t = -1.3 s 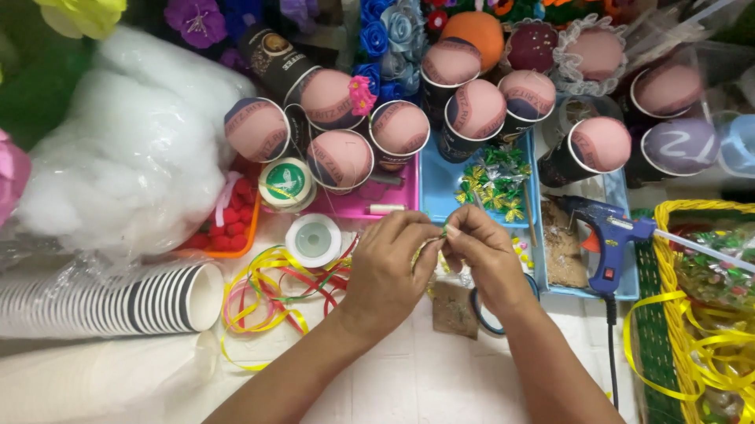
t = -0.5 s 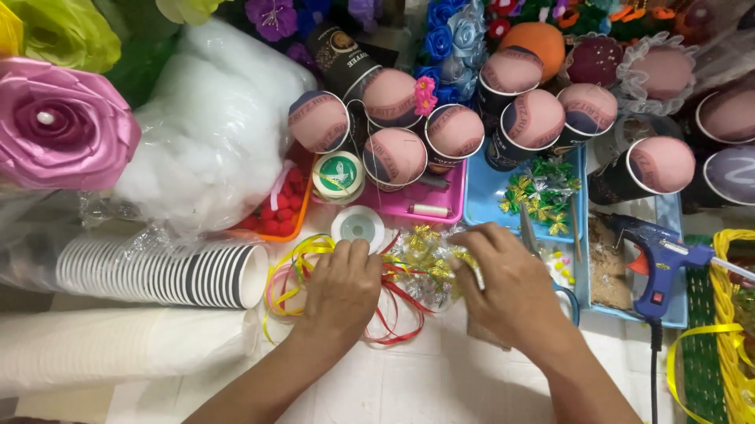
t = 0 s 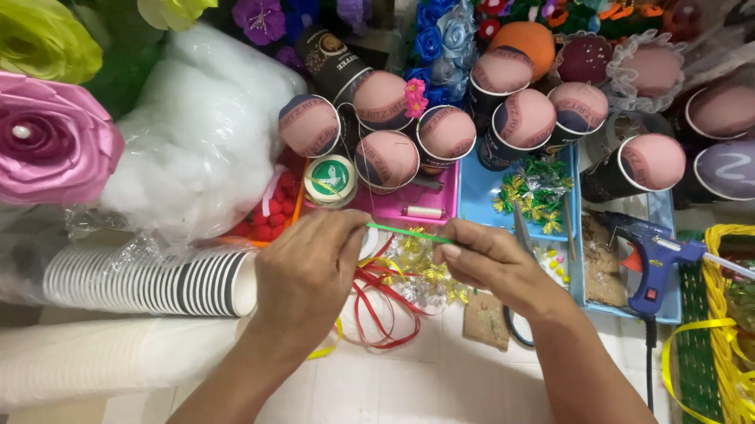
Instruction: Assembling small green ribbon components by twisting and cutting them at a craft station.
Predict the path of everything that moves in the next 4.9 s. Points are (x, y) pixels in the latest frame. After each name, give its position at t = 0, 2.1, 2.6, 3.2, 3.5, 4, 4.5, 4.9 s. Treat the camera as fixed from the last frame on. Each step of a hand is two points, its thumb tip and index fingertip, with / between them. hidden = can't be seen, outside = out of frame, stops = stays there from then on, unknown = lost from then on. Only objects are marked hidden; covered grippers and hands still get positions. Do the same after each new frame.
thin green ribbon: (408, 233) hidden (492, 243) (501, 196) (496, 203) (496, 204) (492, 195) (484, 189)
white ribbon spool: (365, 238) (327, 230) stops
left hand: (364, 221)/(368, 222) (329, 250)/(340, 211) (420, 249)/(426, 203) (499, 208)/(503, 178) (481, 198)/(493, 195) (485, 197)/(497, 197) (492, 200)/(497, 191) (480, 203)/(484, 203)

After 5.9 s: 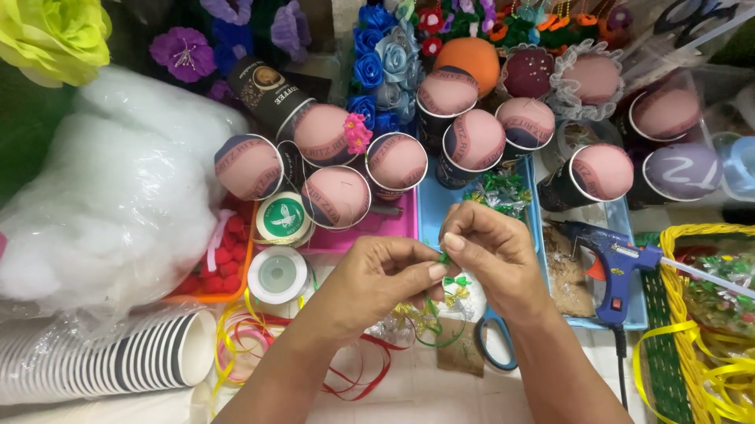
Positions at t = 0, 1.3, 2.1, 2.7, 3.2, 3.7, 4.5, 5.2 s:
thin green ribbon: (444, 257) (445, 252) (453, 247) (447, 235) (450, 250) (452, 251) (449, 248) (450, 245)
left hand: (433, 252)/(440, 255) (447, 262)/(453, 267) (460, 266)/(454, 245) (441, 249)/(446, 259) (444, 259)/(455, 276) (448, 260)/(463, 274) (441, 259)/(445, 269) (452, 258)/(455, 262)
right hand: (450, 235)/(437, 226) (455, 237)/(451, 247) (460, 222)/(472, 243) (468, 234)/(457, 224) (464, 245)/(451, 240) (464, 237)/(460, 239) (455, 233)/(449, 241) (456, 223)/(459, 244)

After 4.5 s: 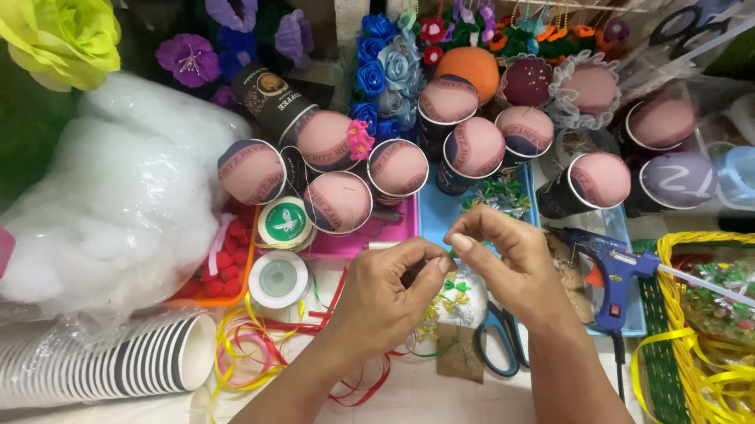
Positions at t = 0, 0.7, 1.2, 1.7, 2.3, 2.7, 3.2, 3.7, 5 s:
thin green ribbon: (452, 253) (453, 250) (454, 238) (466, 275) (461, 275) (463, 281) (457, 280) (444, 258) (464, 277)
left hand: (444, 263)/(448, 273) (454, 263)/(457, 267) (445, 258)/(456, 263) (454, 290)/(469, 296) (448, 302)/(457, 301) (447, 293)/(454, 309) (452, 269)/(466, 268) (445, 268)/(465, 241) (460, 295)/(467, 230)
right hand: (458, 238)/(452, 246) (458, 229)/(461, 249) (470, 235)/(457, 243) (473, 266)/(471, 271) (453, 278)/(455, 289) (457, 283)/(456, 294) (473, 280)/(459, 269) (469, 276)/(450, 250) (475, 271)/(468, 278)

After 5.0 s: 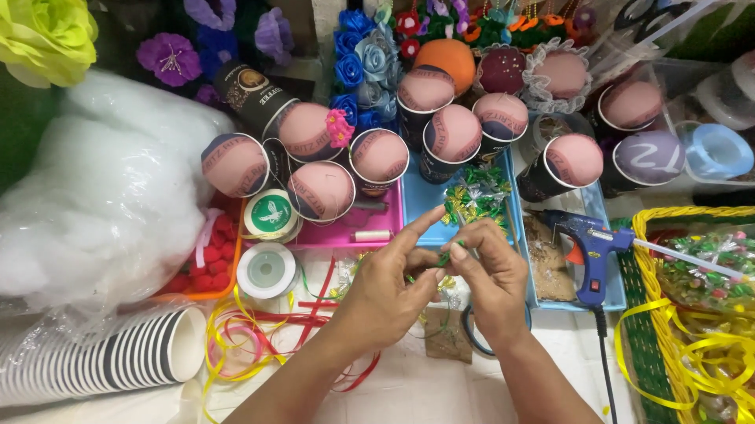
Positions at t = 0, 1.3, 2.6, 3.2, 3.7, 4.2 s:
thin green ribbon: (444, 256) (443, 259) (445, 259) (436, 251) (422, 251) (435, 264)
left hand: (440, 273)/(445, 210) (434, 262)/(444, 275) (436, 261)/(446, 266) (429, 249)/(446, 244) (418, 248)/(430, 236) (422, 261)/(439, 250)
right hand: (453, 249)/(448, 257) (455, 258)/(452, 255) (458, 259)/(455, 256) (450, 259)/(438, 248) (438, 286)/(426, 237) (470, 254)/(448, 243)

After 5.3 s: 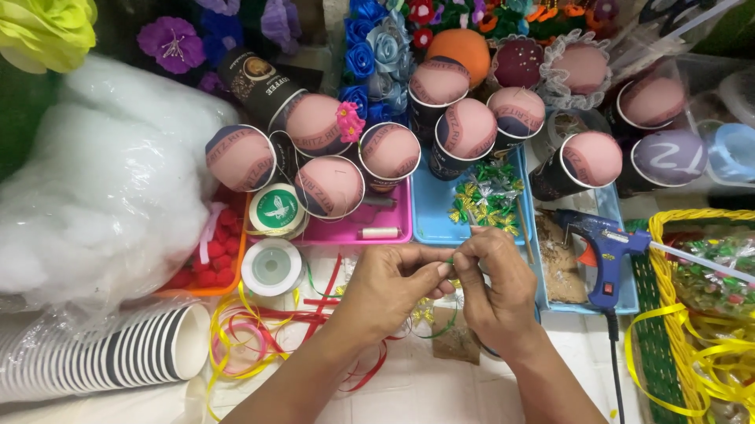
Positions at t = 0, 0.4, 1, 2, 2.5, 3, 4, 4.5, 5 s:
thin green ribbon: (451, 265) (451, 258) (451, 266) (450, 254) (449, 260) (446, 250) (449, 260) (451, 255) (455, 252)
left hand: (449, 267)/(460, 257) (443, 261)/(452, 246) (444, 265)/(456, 252) (441, 269)/(449, 263) (443, 269)/(451, 265) (443, 262)/(449, 259) (444, 258)/(444, 264) (444, 259)/(442, 265) (449, 262)/(448, 260)
right hand: (460, 257)/(458, 263) (466, 260)/(456, 243) (461, 249)/(458, 256) (448, 258)/(444, 257) (455, 252)/(455, 263) (450, 256)/(449, 256) (461, 253)/(464, 261) (454, 257)/(460, 266) (455, 253)/(457, 261)

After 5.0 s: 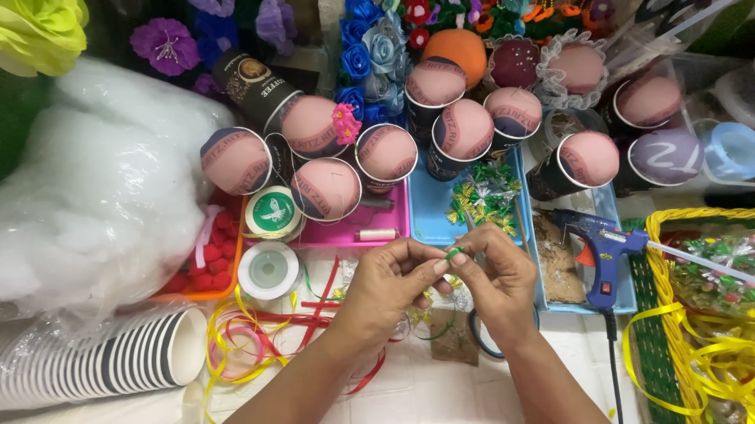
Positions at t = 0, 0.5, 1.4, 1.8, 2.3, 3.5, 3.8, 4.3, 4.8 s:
left hand: (446, 263)/(445, 261) (439, 258)/(436, 248) (445, 263)/(435, 258) (444, 263)/(433, 260) (450, 266)/(441, 249) (450, 271)/(453, 267) (444, 270)/(452, 268) (444, 268)/(443, 267) (441, 260)/(447, 256)
right hand: (453, 254)/(455, 262) (456, 252)/(442, 250) (458, 250)/(451, 255) (450, 255)/(444, 259) (459, 250)/(460, 261) stops

